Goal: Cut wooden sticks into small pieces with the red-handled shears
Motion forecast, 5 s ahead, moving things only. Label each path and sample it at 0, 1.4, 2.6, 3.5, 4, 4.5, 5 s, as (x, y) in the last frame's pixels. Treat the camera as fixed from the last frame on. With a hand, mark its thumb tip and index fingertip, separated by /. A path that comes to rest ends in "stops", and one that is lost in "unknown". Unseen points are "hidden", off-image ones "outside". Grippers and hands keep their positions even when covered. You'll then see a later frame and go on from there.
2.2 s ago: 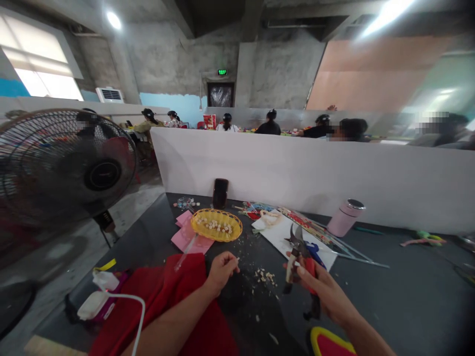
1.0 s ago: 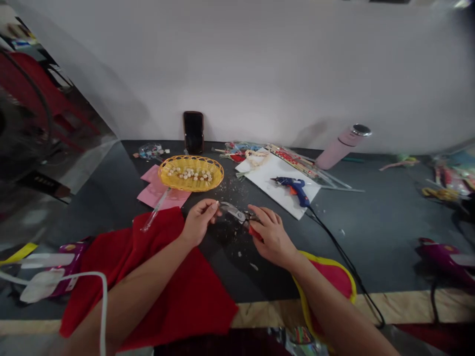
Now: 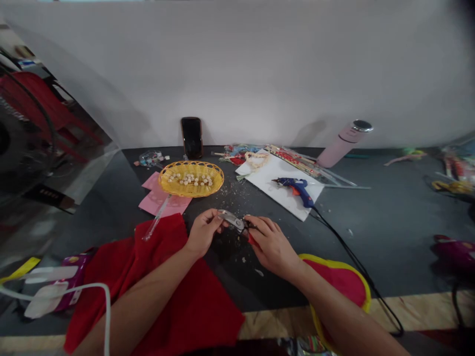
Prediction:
right hand: (254, 240)/(244, 235) (257, 243)/(244, 225) stops

